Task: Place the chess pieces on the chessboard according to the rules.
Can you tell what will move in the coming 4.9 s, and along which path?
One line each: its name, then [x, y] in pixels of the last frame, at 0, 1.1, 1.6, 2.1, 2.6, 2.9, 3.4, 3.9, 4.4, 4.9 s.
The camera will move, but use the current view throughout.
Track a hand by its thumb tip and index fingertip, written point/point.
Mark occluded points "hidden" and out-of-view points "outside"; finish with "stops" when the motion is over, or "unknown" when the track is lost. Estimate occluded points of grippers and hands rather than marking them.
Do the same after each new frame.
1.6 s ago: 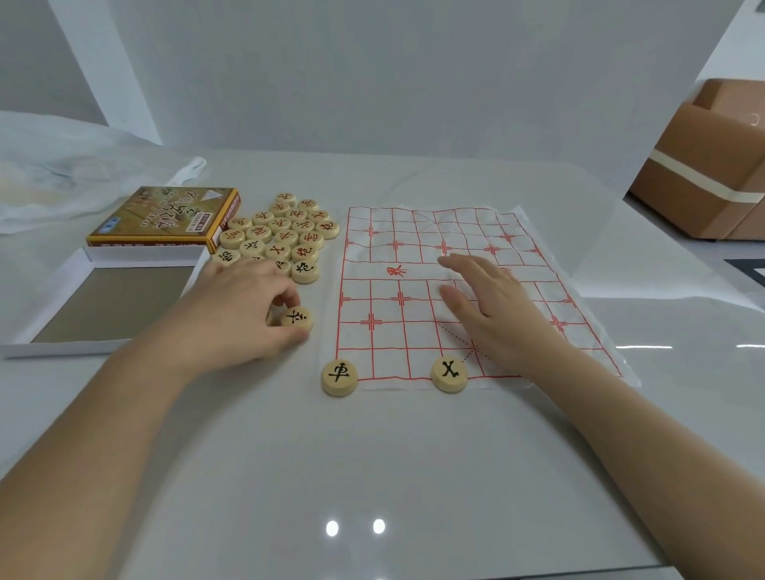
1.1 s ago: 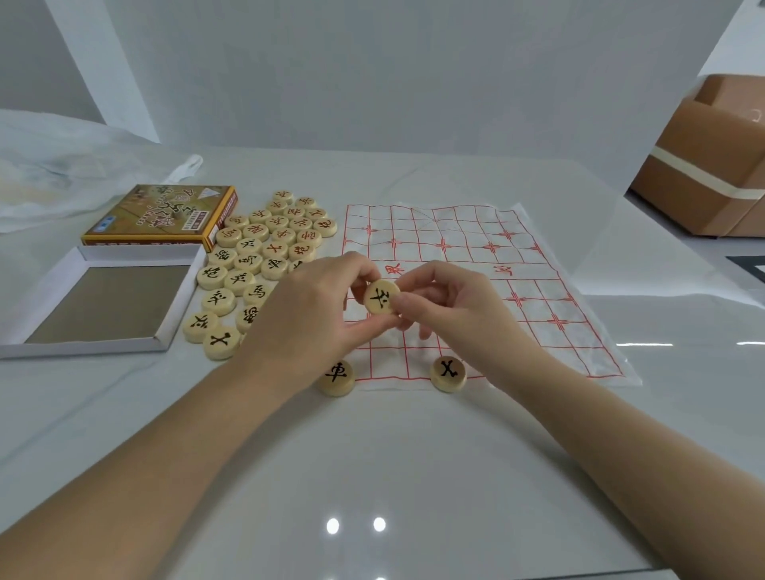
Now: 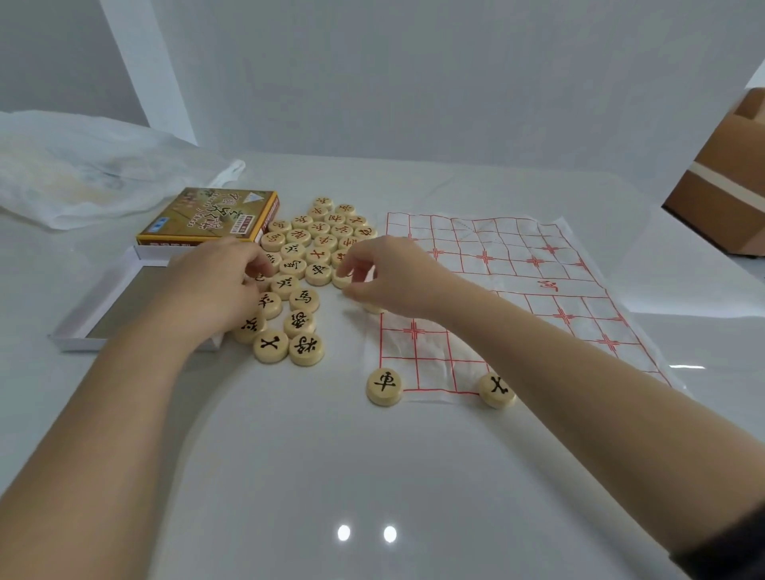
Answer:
black horse chess piece: [304, 300] [303, 308] [377, 275] [449, 357] [419, 379] stops
black soldier chess piece: [268, 305] [269, 301] [297, 274] [380, 304] [383, 307] [400, 298] [445, 303] stops
black soldier chess piece: [285, 285] [285, 285] [285, 285] [285, 285] [285, 285] [285, 285] [285, 285] [289, 285] [371, 276] [500, 280]
left hand: [252, 279]/[277, 272] [290, 302]/[265, 289] [318, 271]/[297, 258] [390, 311]/[383, 293] [393, 314]/[388, 292] [408, 306]/[405, 280] [463, 302]/[453, 276] [294, 287]/[287, 270] [388, 277]/[366, 261] [468, 284]/[444, 260]
right hand: [349, 284]/[340, 276] [308, 319]/[283, 294] [367, 288]/[368, 265] [442, 374]/[438, 346] [403, 398]/[410, 362] [493, 290]/[487, 289] [514, 285]/[499, 285] [496, 289]/[479, 291] [492, 281]/[479, 282] [502, 269]/[500, 270]

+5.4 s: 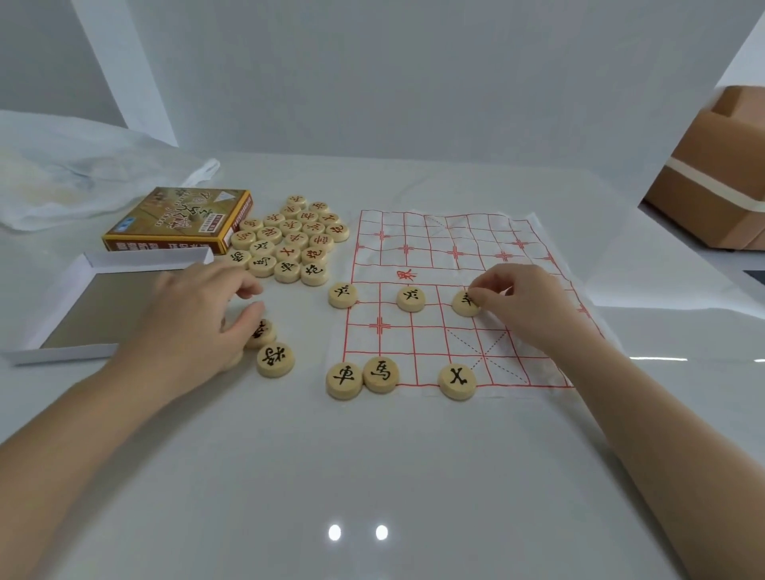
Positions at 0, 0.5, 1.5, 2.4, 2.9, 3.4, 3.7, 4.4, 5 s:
black general chess piece: [275, 359] [290, 336] [389, 282] [494, 375] stops
black elephant chess piece: [261, 332] [261, 332] [261, 332] [261, 332] [261, 332] [299, 307] [304, 311] [441, 294] [525, 340]
black advisor chess piece: hidden hidden hidden [249, 323] [249, 323] [269, 319] stops
left hand: [264, 300]/[261, 292] [298, 338]/[309, 280] [412, 297]/[372, 268] [285, 319]/[278, 302] [293, 320]/[267, 290] [303, 318]/[288, 296] [314, 314]/[303, 297] [436, 306]/[404, 278] [288, 303]/[288, 295]
right hand: [472, 286]/[468, 290] [477, 266]/[463, 274] [430, 273]/[422, 275] [491, 362]/[482, 363] [459, 321]/[451, 331] [443, 322]/[430, 328] [440, 318]/[427, 324] [444, 292]/[449, 288] [517, 327]/[511, 329]

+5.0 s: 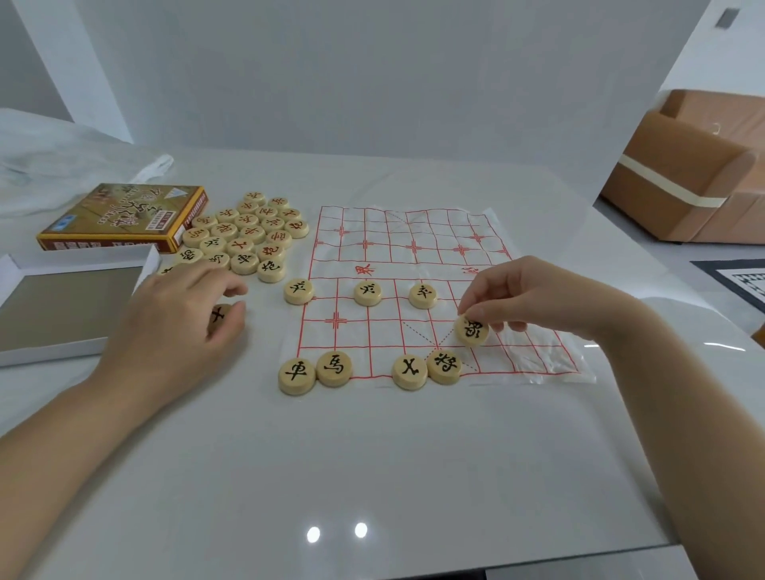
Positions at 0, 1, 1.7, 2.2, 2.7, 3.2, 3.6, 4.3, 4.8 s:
black elephant chess piece: [472, 329] [516, 368] stops
black advisor chess piece: [219, 317] [220, 318] [252, 314] [345, 303] [480, 346] [479, 368] stops
black soldier chess piece: hidden hidden hidden hidden hidden hidden [244, 337] [437, 286] [485, 296]
left hand: [239, 299]/[241, 292] [241, 306]/[236, 295] [275, 326]/[261, 304] [362, 332]/[351, 257] [306, 291]/[305, 267] [286, 284]/[288, 285] [259, 350]/[249, 326] [451, 289]/[439, 270] [493, 289]/[473, 267]
right hand: [468, 316]/[462, 318] [486, 337]/[481, 336] [406, 276]/[391, 275] [355, 301]/[361, 295] [466, 332]/[456, 338] [454, 343]/[447, 343] [427, 307]/[415, 313] [509, 258]/[493, 264] [520, 254]/[505, 263]

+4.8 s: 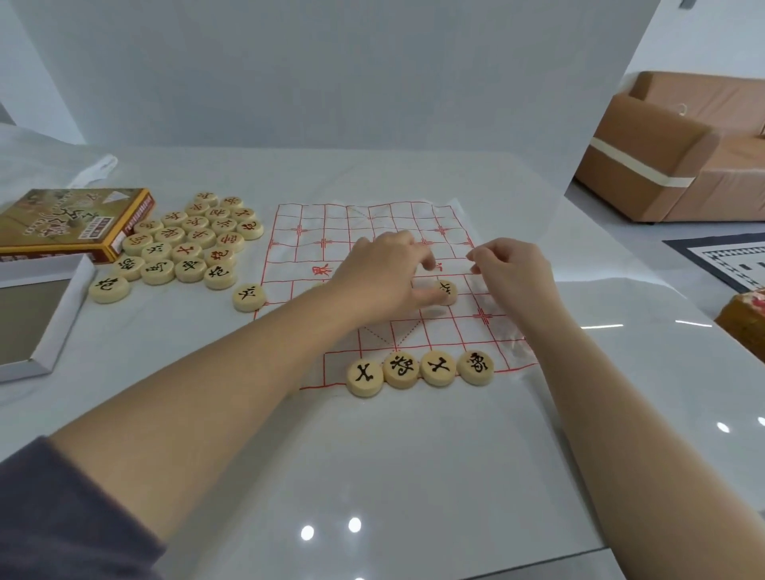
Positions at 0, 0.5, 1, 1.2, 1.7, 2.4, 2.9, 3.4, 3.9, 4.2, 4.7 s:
black soldier chess piece: [249, 297] [249, 297] [249, 297] [247, 296] [280, 274] [483, 272] [493, 280] [491, 286] [499, 287] stops
black soldier chess piece: [157, 251] hidden hidden hidden [163, 299] [248, 276] [237, 275] [263, 291] [259, 297] stops
black horse chess piece: [158, 270] [158, 270] [158, 270] [158, 270] [158, 270] [158, 270] [158, 270] [158, 270] [158, 270] [158, 270] [96, 334]
left hand: [452, 284]/[433, 261] [199, 277]/[167, 236] [184, 288]/[167, 266] [189, 296]/[158, 254] [178, 289]/[163, 254] [262, 284]/[259, 235] [247, 284]/[244, 233] [275, 295]/[269, 245] [266, 303]/[268, 259] [261, 302]/[267, 257] [158, 324]/[167, 294]
right hand: [480, 246]/[467, 256] [409, 257]/[394, 262] [278, 282]/[267, 275] [246, 298]/[241, 267] [272, 278]/[264, 252] [474, 278]/[470, 253] [486, 288]/[479, 262] [486, 293]/[477, 267] [489, 288]/[483, 276] [496, 288]/[486, 270] [335, 292]/[309, 275]

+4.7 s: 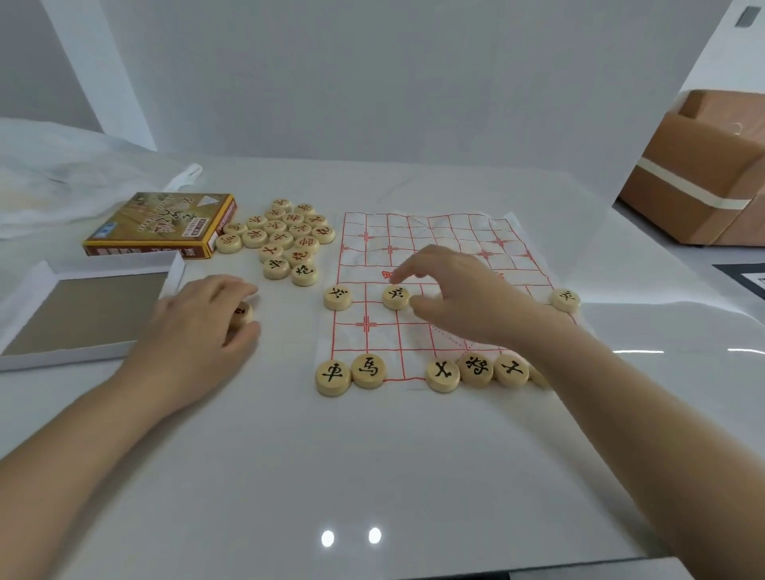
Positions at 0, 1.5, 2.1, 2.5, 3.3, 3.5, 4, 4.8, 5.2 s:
black elephant chess piece: hidden [382, 340] [495, 346] [423, 354] [405, 371] stops
black horse chess piece: [240, 315] [457, 322] [588, 343] [592, 367] hidden hidden hidden hidden [582, 371]
black cannon chess piece: [188, 343] [188, 343] [188, 343] [188, 343] [188, 343] [196, 338] [214, 325] [359, 315] [375, 314]
black cannon chess piece: [304, 274] [304, 274] [304, 274] [304, 274] [304, 274] [304, 274] [305, 273] [426, 283] [527, 296]
left hand: [253, 314]/[258, 289] [393, 354]/[391, 326] [509, 365]/[499, 338] [443, 371]/[428, 343] [336, 343]/[331, 326] [234, 342]/[235, 313] [240, 324]/[238, 290] [377, 319]/[376, 280] [389, 309]/[383, 285]
right hand: [413, 294]/[387, 277] [454, 334]/[438, 308] [578, 353]/[562, 322] [585, 384]/[562, 346] [499, 358]/[483, 322] [418, 327]/[399, 300] [297, 279]/[298, 255] [416, 285]/[413, 265] [518, 302]/[512, 279]

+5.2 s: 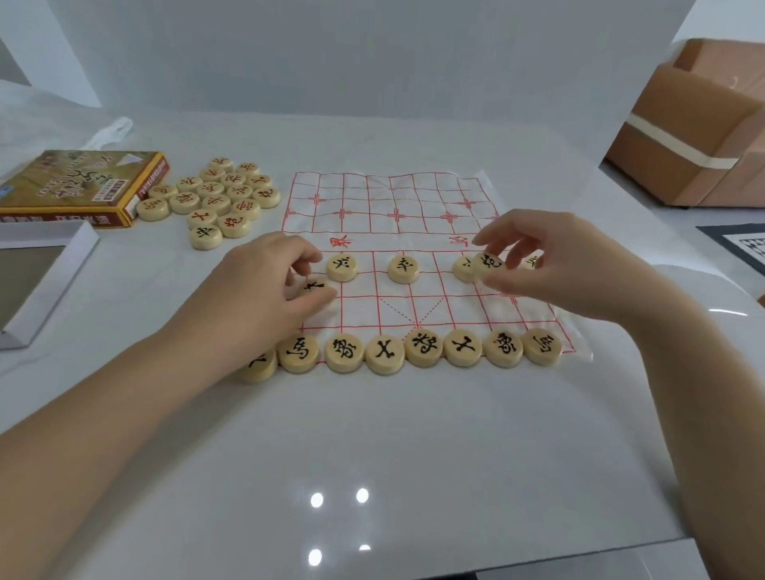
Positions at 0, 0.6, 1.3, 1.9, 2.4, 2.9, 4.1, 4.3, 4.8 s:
black cannon chess piece: [486, 264] [511, 288] stops
black chariot chess piece: [206, 236] [207, 235] [231, 233] [404, 303] [583, 336] [580, 343] [574, 351] stops
left hand: [332, 282]/[326, 254] [213, 233]/[209, 216] [251, 239]/[225, 220] [425, 330]/[405, 284] [347, 280]/[358, 255] [335, 273]/[350, 252] [377, 199]/[383, 199] [417, 226]/[418, 220] [539, 281]/[511, 260]
right hand: [477, 271]/[471, 245] [500, 290]/[495, 263] [479, 252]/[465, 242] [413, 304]/[430, 285] [577, 329]/[567, 329] [564, 319]/[566, 317] [486, 255]/[452, 212] [520, 263]/[471, 222] [576, 266]/[512, 242]

